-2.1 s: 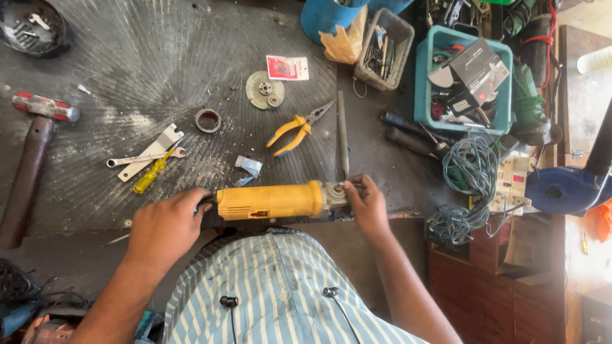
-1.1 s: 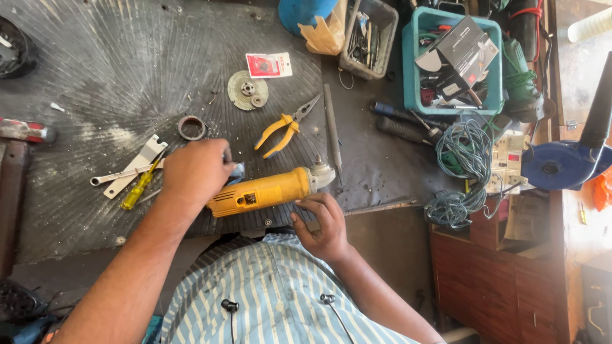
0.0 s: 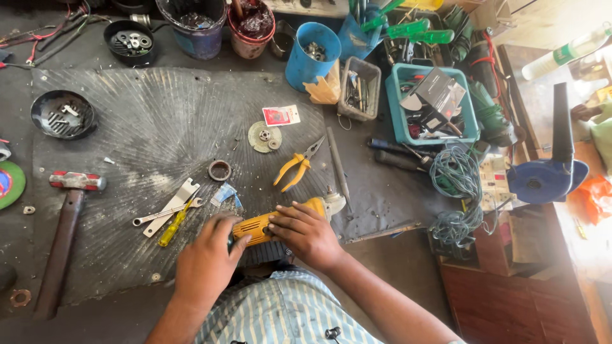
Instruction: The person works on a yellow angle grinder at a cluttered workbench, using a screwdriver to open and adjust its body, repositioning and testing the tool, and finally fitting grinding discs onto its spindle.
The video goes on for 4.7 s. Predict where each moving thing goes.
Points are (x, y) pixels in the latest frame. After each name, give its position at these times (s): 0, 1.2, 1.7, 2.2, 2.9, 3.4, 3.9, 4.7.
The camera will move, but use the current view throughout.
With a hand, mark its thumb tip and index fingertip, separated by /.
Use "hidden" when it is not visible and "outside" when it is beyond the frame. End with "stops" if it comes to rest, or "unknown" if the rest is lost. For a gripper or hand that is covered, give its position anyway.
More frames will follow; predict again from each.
yellow angle grinder: (282, 221) (286, 222) (296, 219) stops
green-handled screwdriver: (226, 245) (197, 185) (251, 212) (258, 246) (252, 243) (250, 245) (249, 242) (255, 245)
left hand: (252, 240)/(238, 222) (235, 178)/(234, 173) (262, 208)/(258, 201) (273, 237)/(267, 232) (268, 235)/(265, 226) (268, 237)/(264, 229) (269, 238)/(265, 227) (272, 238)/(268, 224)

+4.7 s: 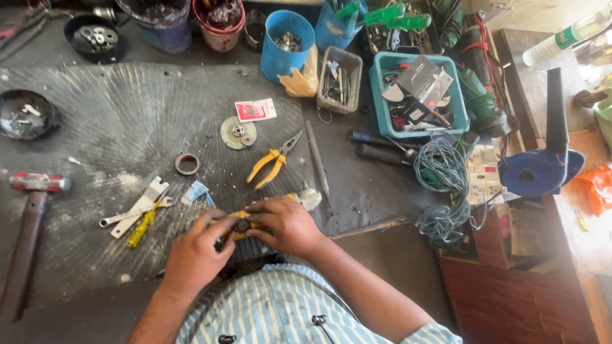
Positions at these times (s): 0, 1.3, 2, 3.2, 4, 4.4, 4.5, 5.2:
green-handled screwdriver: (218, 245) (242, 209) (257, 235) (243, 231) (245, 242) (250, 227) (240, 223) (249, 231)
left hand: (237, 237)/(232, 223) (257, 216)/(252, 192) (260, 236)/(264, 215) (248, 235)/(248, 215) (232, 238)/(249, 231) (246, 227)/(250, 223) (246, 226)/(253, 226) (246, 229)/(245, 235)
right hand: (252, 235)/(249, 218) (248, 229)/(244, 222) (249, 236)/(244, 222) (239, 233)/(242, 221) (248, 238)/(239, 226) (244, 235)/(242, 220) (244, 235)/(242, 222) (242, 236)/(245, 228)

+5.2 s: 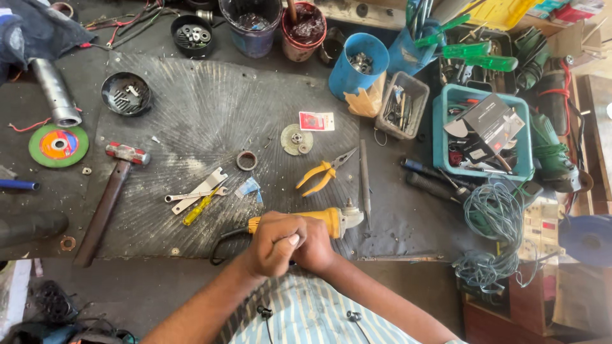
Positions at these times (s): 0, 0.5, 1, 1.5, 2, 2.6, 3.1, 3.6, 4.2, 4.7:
yellow angle grinder: (304, 222) (302, 226) (299, 226) (299, 228) (304, 248) (302, 228) (308, 228) (308, 228) (305, 226) (304, 224)
green-handled screwdriver: (290, 239) (240, 249) (203, 192) stops
red and white card packet: (317, 121) (317, 121) (317, 121) (317, 121) (317, 121) (313, 116) (281, 118) stops
metal inner flange: (296, 138) (296, 138) (296, 138) (296, 138) (296, 138) (296, 138) (298, 147) (316, 161) (339, 222) (346, 221)
metal lock nut: (303, 148) (303, 148) (303, 148) (303, 148) (303, 148) (303, 148) (303, 148) (319, 164) (328, 220) (311, 223)
left hand: (293, 239)/(290, 244) (247, 237)/(261, 232) (278, 239)/(274, 209) (286, 240)/(280, 219) (284, 262)/(291, 229) (304, 148)/(312, 141) (304, 154)/(307, 143) (336, 172)/(330, 166) (356, 225)/(347, 222) (336, 223)/(334, 218)
right hand: (281, 240)/(285, 234) (285, 243)/(286, 219) (296, 243)/(290, 215) (293, 238)/(294, 219) (339, 249)/(360, 228) (350, 240)/(357, 213) (382, 234)/(384, 217) (386, 227)/(383, 215) (364, 237)/(364, 218) (355, 231)/(362, 217)

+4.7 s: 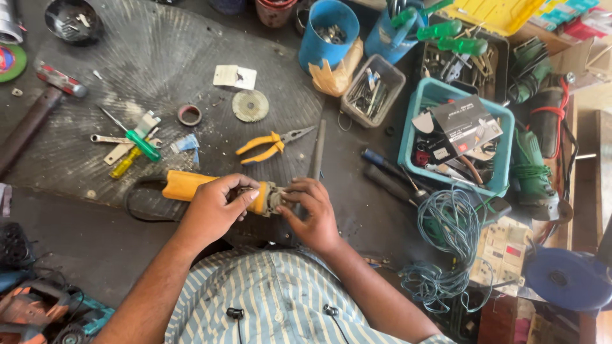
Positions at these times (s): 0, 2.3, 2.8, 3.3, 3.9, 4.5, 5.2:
yellow angle grinder: (225, 191) (211, 184) stops
stack of green grinding discs: hidden outside (123, 118) (165, 176) (145, 183) (156, 186) (148, 201)
left hand: (253, 194)/(256, 189) outside (96, 87)/(103, 102) (136, 164)/(154, 176) (117, 170)/(137, 177) (129, 191)/(143, 189) (121, 185)/(145, 181)
right hand: (278, 209)/(286, 194) (248, 176)/(267, 171) (137, 155)/(168, 131) (199, 184)/(207, 173) (166, 217)/(173, 226) (172, 209)/(189, 200) (159, 207)/(168, 208)

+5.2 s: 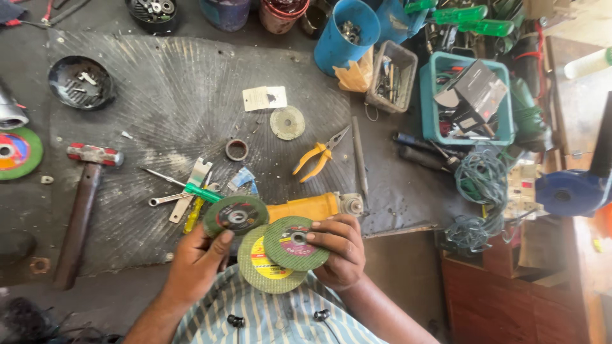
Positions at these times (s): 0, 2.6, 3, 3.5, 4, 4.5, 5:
metal lock nut: hidden hidden (361, 204) (361, 208) (356, 207) (344, 206) (347, 205)
right hand: (299, 247)/(312, 246) (385, 220)/(401, 211) (377, 215)/(384, 205) (357, 231)/(362, 199) (351, 225)/(358, 193) (346, 223)/(357, 185) (347, 223)/(362, 185)

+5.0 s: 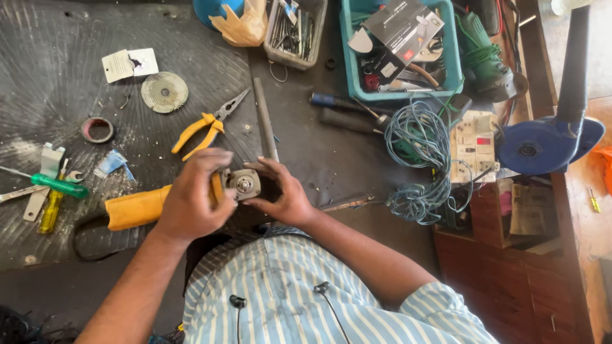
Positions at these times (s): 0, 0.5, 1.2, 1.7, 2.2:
coil of blue-green wire: (418, 143) (418, 143) (418, 143) (421, 146) (316, 141)
left hand: (234, 190)/(226, 161) (244, 196)/(233, 174) (225, 197)/(214, 162) unknown
right hand: (248, 205)/(260, 158) (250, 204)/(259, 160) (329, 187)/(347, 156) (437, 184)/(461, 167) (349, 185)/(365, 149)

